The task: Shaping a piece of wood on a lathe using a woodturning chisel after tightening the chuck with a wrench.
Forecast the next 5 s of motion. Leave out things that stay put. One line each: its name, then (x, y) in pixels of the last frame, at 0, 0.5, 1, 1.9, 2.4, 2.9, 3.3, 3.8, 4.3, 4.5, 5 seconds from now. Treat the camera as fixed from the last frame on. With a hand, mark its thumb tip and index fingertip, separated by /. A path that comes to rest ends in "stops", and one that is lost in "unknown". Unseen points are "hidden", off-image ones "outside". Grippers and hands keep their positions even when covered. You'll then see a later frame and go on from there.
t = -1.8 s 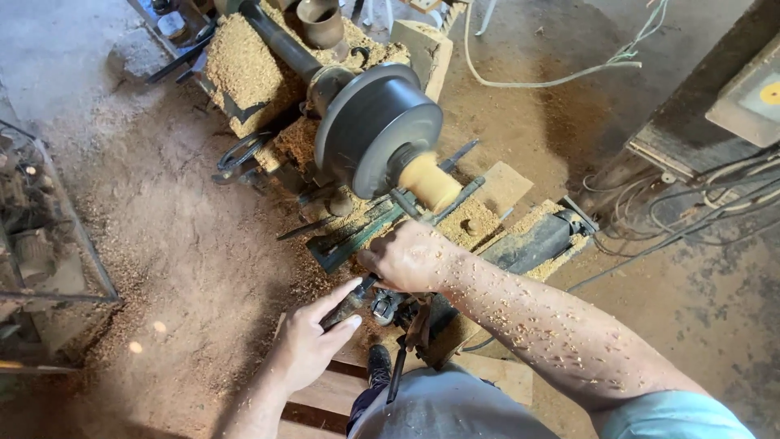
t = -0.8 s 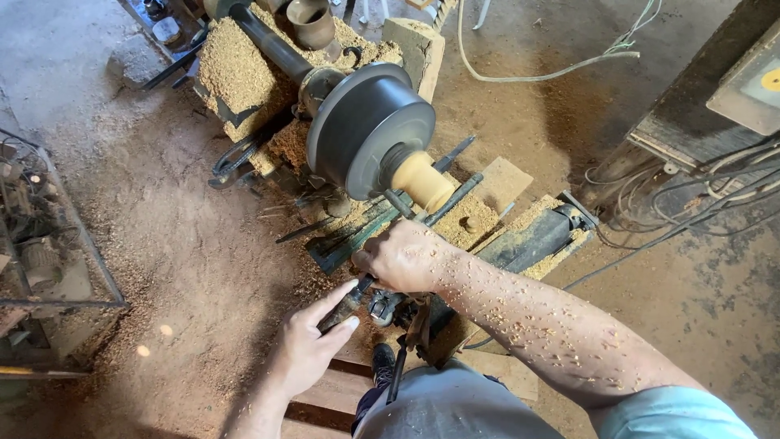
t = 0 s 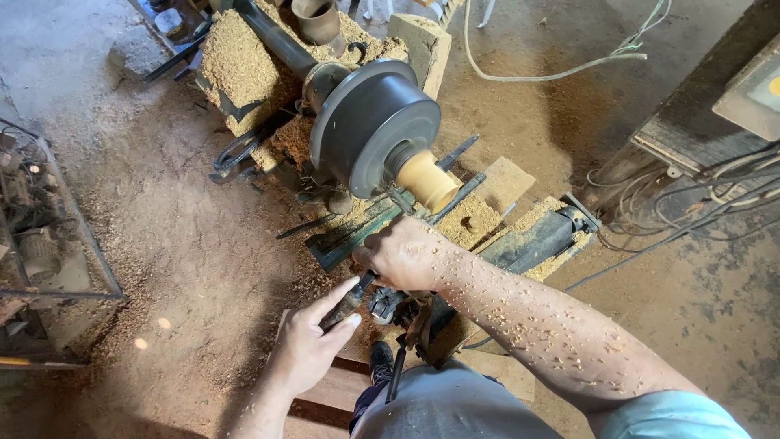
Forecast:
right hand: (373, 283)/(382, 255) (373, 281)/(379, 255) (371, 275)/(370, 253) (375, 275)/(366, 247) (368, 258)/(372, 255) (369, 254)/(372, 257) (375, 260)/(362, 257) (363, 258)/(364, 255) (360, 268)/(366, 260) (363, 269)/(374, 255) (371, 280)/(372, 254)

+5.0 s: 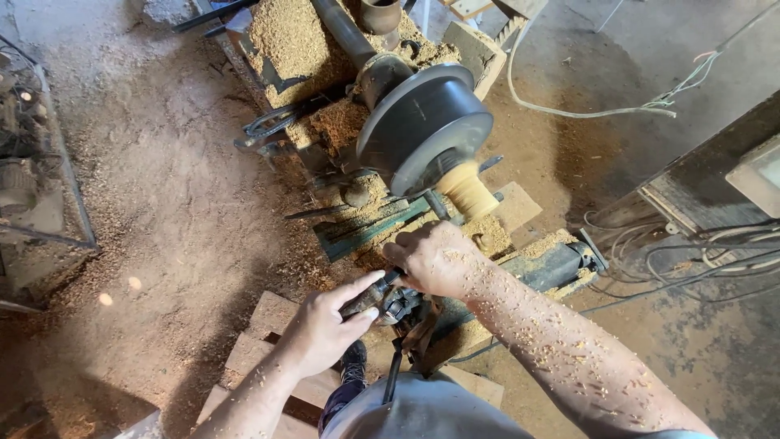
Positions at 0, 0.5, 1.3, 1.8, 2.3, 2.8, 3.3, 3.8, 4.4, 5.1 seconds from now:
left hand: (371, 319)/(376, 271) (364, 296)/(375, 266) (365, 293)/(377, 262) (366, 294)/(376, 263) (366, 294)/(375, 261) (364, 289)/(376, 259) (365, 289)/(377, 259) (366, 288)/(379, 259) (367, 292)/(376, 260) (369, 295)/(377, 261)
right hand: (393, 278)/(400, 253) (375, 290)/(402, 261) (377, 288)/(401, 261) (375, 284)/(400, 260) stops

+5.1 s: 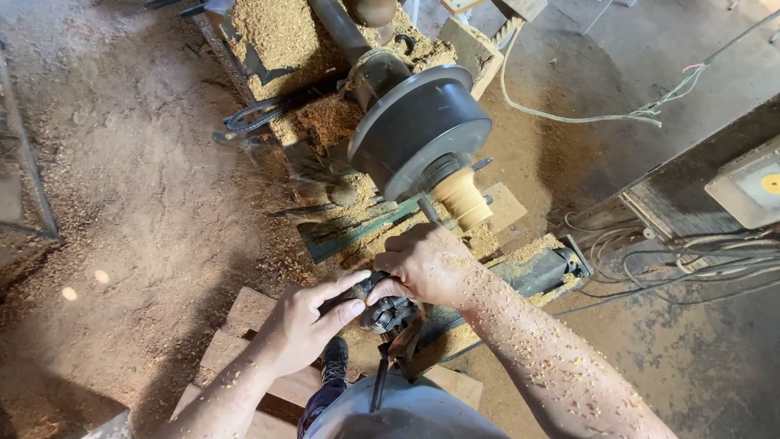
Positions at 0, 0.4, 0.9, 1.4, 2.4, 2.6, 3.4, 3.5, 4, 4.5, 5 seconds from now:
right hand: (367, 297)/(386, 271) (369, 292)/(382, 270) (370, 295)/(384, 272) (369, 291)/(382, 275) (376, 297)/(382, 274) (381, 283)/(376, 273) (371, 286)/(375, 271) (370, 291)/(380, 270) stops

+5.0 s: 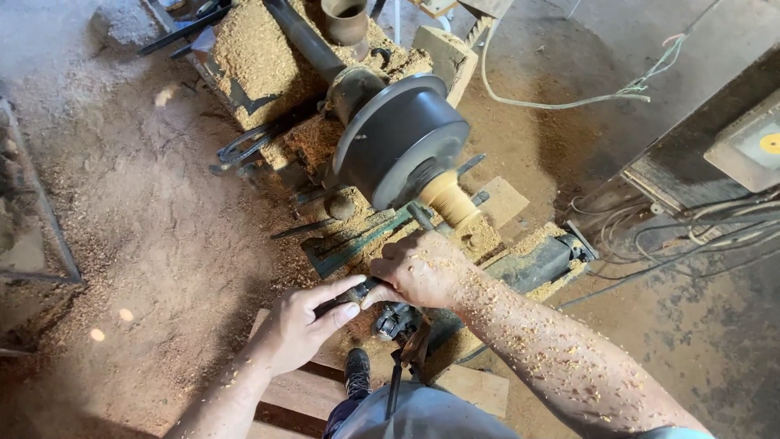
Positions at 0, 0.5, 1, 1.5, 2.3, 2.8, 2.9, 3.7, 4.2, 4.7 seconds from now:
left hand: (354, 310)/(360, 274) (354, 310)/(362, 275) (358, 313)/(363, 279) (357, 313)/(363, 279) (362, 314)/(364, 281) (364, 315)/(365, 281) stops
right hand: (363, 302)/(388, 277) (365, 302)/(385, 275) (368, 307)/(389, 274) (372, 308)/(390, 278) (373, 309)/(389, 279) (376, 305)/(385, 279) (374, 305)/(384, 278) (380, 287)/(388, 280) (387, 282)/(388, 281) (375, 290)/(384, 280)

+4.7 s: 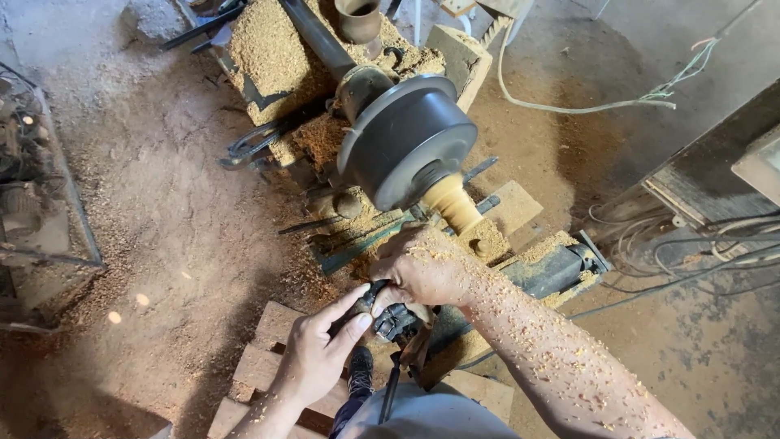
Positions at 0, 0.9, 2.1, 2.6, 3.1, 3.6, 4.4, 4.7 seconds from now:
left hand: (363, 322)/(361, 284) (364, 320)/(364, 281) (364, 321)/(364, 285) (363, 318)/(364, 283) (359, 320)/(360, 281) (356, 315)/(361, 276) (351, 311)/(359, 274) (349, 309)/(361, 273)
right hand: (373, 292)/(383, 282) (367, 304)/(388, 279) (366, 302)/(386, 284) (369, 293)/(377, 282) (364, 301)/(384, 279) stops

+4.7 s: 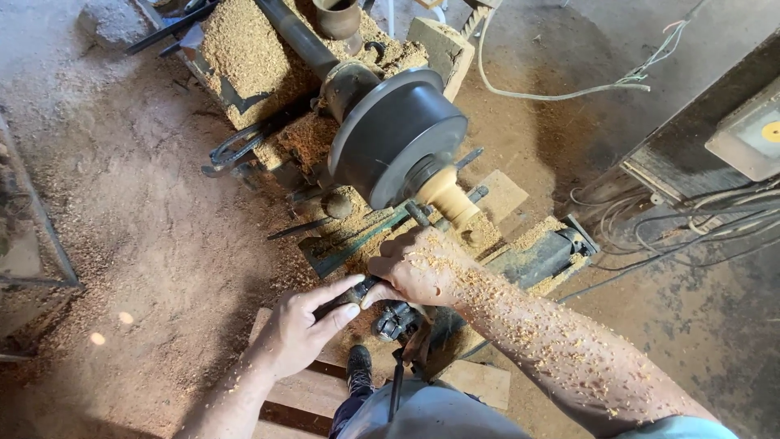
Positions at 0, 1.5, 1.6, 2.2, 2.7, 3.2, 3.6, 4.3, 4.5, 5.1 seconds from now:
woodturning chisel with dark handle: (369, 283) (376, 301) (378, 297) (363, 285) (359, 276) (365, 269) stops
left hand: (353, 313)/(362, 276) (341, 333)/(361, 292) (339, 330)/(359, 291) (330, 309)/(353, 282) (327, 298)/(346, 277) (340, 292)/(355, 283) (342, 291)/(356, 281) (341, 291)/(355, 277) (342, 290)/(357, 280) (343, 290)/(360, 281)
right hand: (363, 303)/(382, 272) (356, 330)/(378, 292) (353, 329)/(377, 289) (337, 307)/(364, 267) (342, 286)/(351, 251) (350, 273)/(355, 246) (350, 269)/(361, 248) stops

